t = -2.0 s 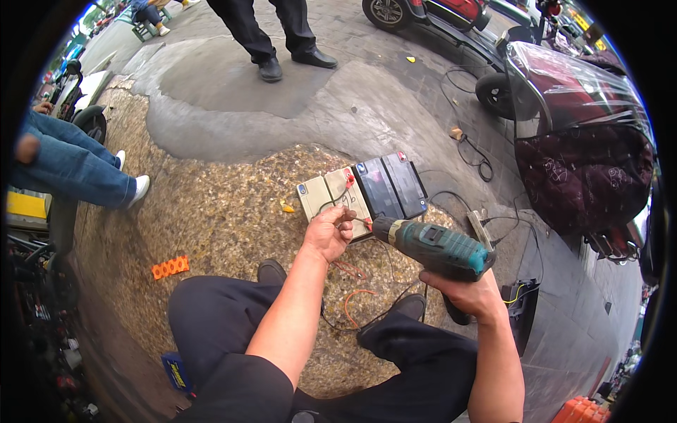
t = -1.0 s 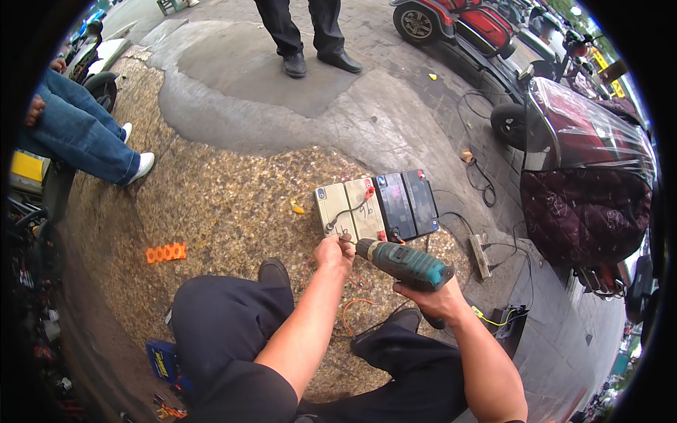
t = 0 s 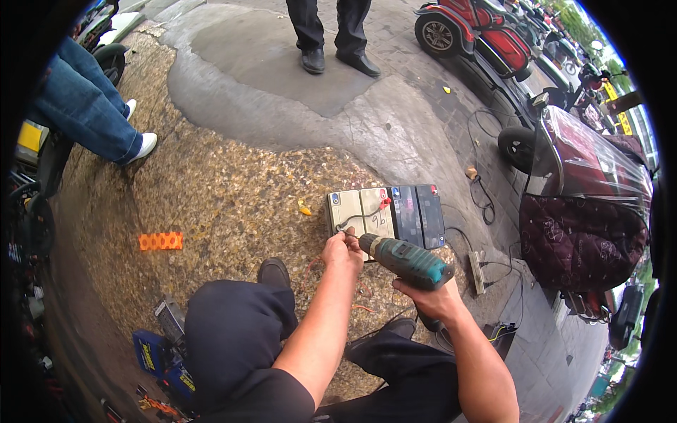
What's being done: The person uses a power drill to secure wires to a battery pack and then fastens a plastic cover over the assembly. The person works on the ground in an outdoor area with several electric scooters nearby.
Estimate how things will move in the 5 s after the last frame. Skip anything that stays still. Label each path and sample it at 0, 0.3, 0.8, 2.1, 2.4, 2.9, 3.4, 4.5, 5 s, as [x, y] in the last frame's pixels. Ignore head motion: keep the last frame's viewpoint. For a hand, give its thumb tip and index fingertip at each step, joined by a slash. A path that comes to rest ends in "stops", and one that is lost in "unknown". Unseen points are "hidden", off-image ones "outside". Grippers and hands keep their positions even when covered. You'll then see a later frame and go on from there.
teal and black cordless drill: [410, 262] [406, 256] [409, 248] [379, 192] [383, 186] [382, 182] [375, 177] [363, 178] [471, 267]
short black jumper wire with red end: [363, 216] [363, 216] [352, 223] hidden hidden hidden hidden hidden [359, 191]
left hand: [340, 232]/[342, 229] [342, 233]/[344, 230] [339, 231]/[334, 222] [341, 208]/[336, 200] [340, 208]/[336, 201] [340, 208]/[337, 201] [339, 209]/[336, 201] [339, 208]/[336, 199] [334, 202]/[333, 200]
right hand: [394, 284]/[402, 264] [391, 279]/[398, 256] [391, 270]/[397, 245] [375, 221]/[385, 202] [380, 217]/[388, 194] [379, 215]/[377, 190] [375, 210]/[375, 191] [381, 203]/[382, 188] [451, 294]/[462, 271]

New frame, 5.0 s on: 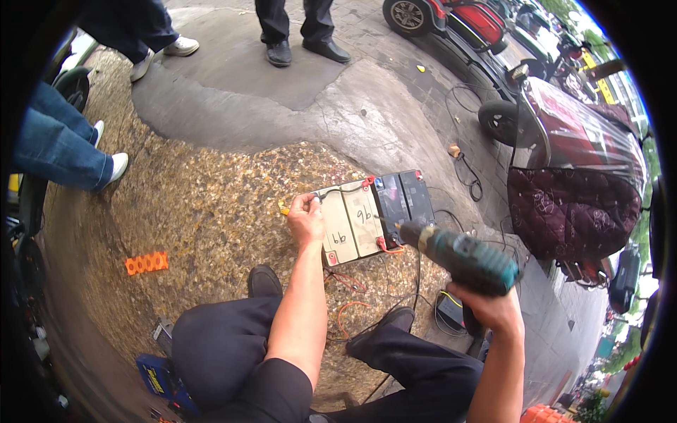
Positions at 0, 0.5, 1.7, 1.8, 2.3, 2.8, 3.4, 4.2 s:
teal and black cordless drill: [468, 259] [485, 295] [476, 269] [477, 270] [474, 268] [465, 251] [484, 246] [462, 246]
short black jumper wire with red end: [340, 189] [355, 195] [355, 195] [355, 195] [355, 195] [355, 195] [315, 193] [360, 187]
left hand: [315, 199]/[314, 198] [304, 198]/[300, 201] [358, 205]/[368, 205] [359, 205]/[369, 206] [365, 203]/[371, 211] [351, 178]/[363, 192] [362, 183]/[352, 171] [373, 178]/[369, 180]
right hand: [448, 289]/[458, 263] [465, 316]/[471, 300] [453, 296]/[458, 272] [456, 295]/[459, 272] [453, 291]/[455, 276] [449, 271]/[443, 261] [473, 263]/[458, 252] [444, 258]/[440, 255]

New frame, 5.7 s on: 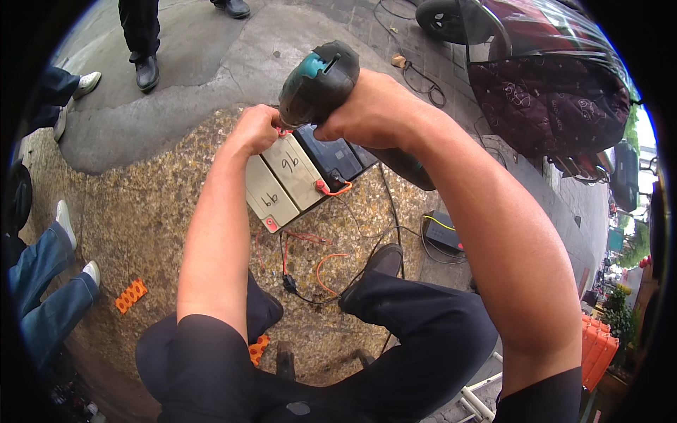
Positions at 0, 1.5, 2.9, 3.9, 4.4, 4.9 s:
teal and black cordless drill: [320, 85] [300, 76] [518, 203] [520, 219] [538, 216] [522, 206]
short black jumper wire with red end: [281, 131] [283, 132] hidden [250, 142] stops
orange jumper wire with ring terminals: [319, 264] [319, 264] [319, 264] [329, 256] [360, 197] [303, 155]
left hand: [274, 131]/[284, 123] [273, 130]/[283, 119] [287, 147]/[276, 124] [318, 263]/[315, 252] [355, 179]/[338, 185] [293, 129]/[288, 125]
right hand: [328, 130]/[334, 111] [320, 120]/[326, 110] [490, 233]/[495, 210] [498, 252]/[505, 214] [518, 241]/[518, 214] [502, 234]/[503, 206]

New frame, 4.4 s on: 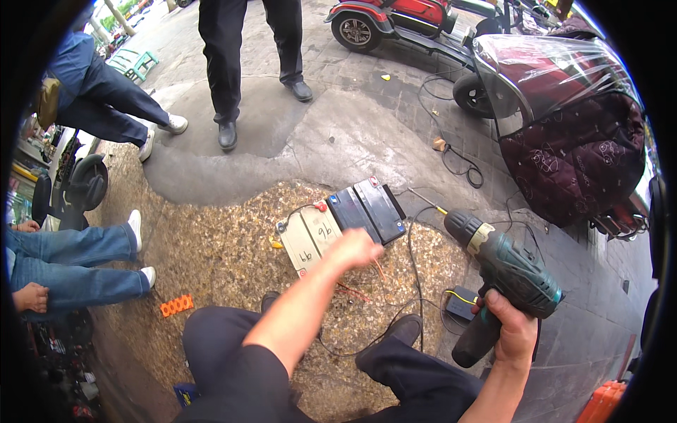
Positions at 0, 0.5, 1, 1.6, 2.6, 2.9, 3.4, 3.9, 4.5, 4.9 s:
teal and black cordless drill: [512, 271] [499, 264] [496, 262] [468, 252] [451, 247] [452, 245] [454, 254] [445, 257] [429, 254] [399, 228]
orange jumper wire with ring terminals: [379, 264] [339, 228] [339, 226] [331, 193] [304, 182] [298, 178] [255, 164] [243, 163] [298, 163] [326, 164]
left hand: [379, 250]/[365, 255] [334, 205]/[332, 202] [334, 206]/[331, 204] [332, 185]/[329, 185] [300, 170]/[298, 169] [297, 165]/[298, 168] [259, 148]/[262, 146] [247, 142]/[247, 143] [307, 144]/[308, 145] [338, 152]/[339, 153]
right hand: [486, 294]/[495, 272] [473, 290]/[484, 267] [469, 290]/[482, 264] [438, 279]/[444, 262] [420, 283]/[422, 262] [427, 279]/[425, 257] [430, 289]/[430, 264] [418, 291]/[422, 270] [403, 283]/[410, 262] [383, 253]/[391, 230]

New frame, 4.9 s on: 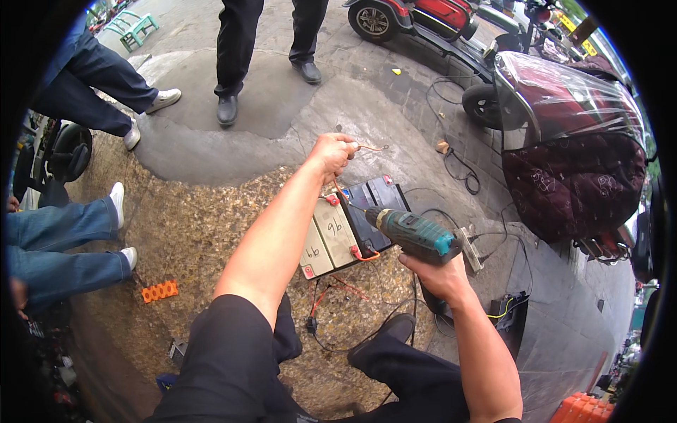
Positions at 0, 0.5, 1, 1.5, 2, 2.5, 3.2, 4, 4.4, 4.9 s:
teal and black cordless drill: [420, 236] [409, 217] [384, 181] [384, 155] [378, 158] [371, 161] [493, 230] [486, 269] [490, 272] [502, 258]
orange jumper wire with ring terminals: [344, 157] [346, 149] [368, 148] [344, 177] hidden hidden [367, 153] stops
left hand: [358, 145]/[358, 146] [362, 144]/[362, 145] [371, 154]/[375, 153] [363, 156]/[366, 151] [369, 165]/[371, 157] [368, 162]/[373, 155] [361, 165]/[358, 153] [385, 184]/[381, 179] [382, 173]/[377, 174] [410, 194]/[412, 191]
right hand: [402, 259]/[411, 236] [394, 240]/[400, 221] [389, 209]/[393, 194] [384, 196]/[394, 183] [381, 196]/[386, 182] [380, 195]/[379, 180] [468, 253]/[477, 233] [466, 290]/[475, 275] [469, 291]/[477, 276] [477, 274]/[484, 264]

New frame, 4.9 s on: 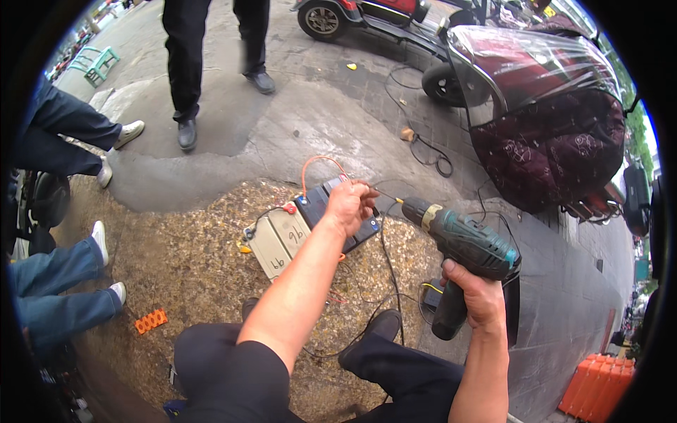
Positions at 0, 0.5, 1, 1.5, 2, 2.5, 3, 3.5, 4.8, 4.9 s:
teal and black cordless drill: [471, 242] [471, 248] [475, 237] [511, 233] [512, 236] [449, 219] [428, 220] [428, 219] [368, 140] [369, 140]
orange jumper wire with ring terminals: [314, 158] [314, 158] [314, 158] [314, 158] [335, 161] [325, 160] [329, 161] [332, 163] [336, 172] [336, 172]
left hand: [367, 189]/[369, 185] [364, 194]/[367, 196] [362, 162]/[366, 161] [383, 139]/[384, 143] [336, 163]/[331, 155] [324, 159]/[323, 159] [326, 163]/[329, 162] [329, 163]/[329, 164] [331, 162]/[334, 157] [331, 162]/[334, 156]
right hand: [444, 264]/[451, 251] [447, 272]/[450, 261] [458, 257]/[450, 248] [506, 257]/[481, 246] [507, 258]/[482, 244] [431, 231]/[428, 231] [409, 235]/[411, 231] [410, 232]/[411, 232] [379, 172]/[381, 157] [380, 171]/[381, 156]

